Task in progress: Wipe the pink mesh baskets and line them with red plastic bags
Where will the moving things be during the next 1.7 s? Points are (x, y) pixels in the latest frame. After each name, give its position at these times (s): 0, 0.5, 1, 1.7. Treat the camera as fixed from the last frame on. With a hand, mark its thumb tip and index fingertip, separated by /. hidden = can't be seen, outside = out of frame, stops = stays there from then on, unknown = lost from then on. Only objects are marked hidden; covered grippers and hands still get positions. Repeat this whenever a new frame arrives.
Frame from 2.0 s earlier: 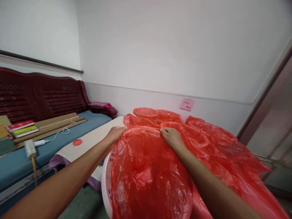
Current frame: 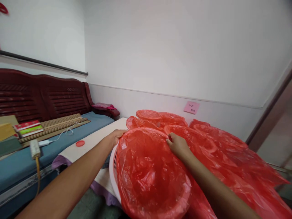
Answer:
left hand: (131, 128)/(132, 130) (135, 148)/(126, 147) (118, 140)/(118, 145) (130, 135)/(132, 139)

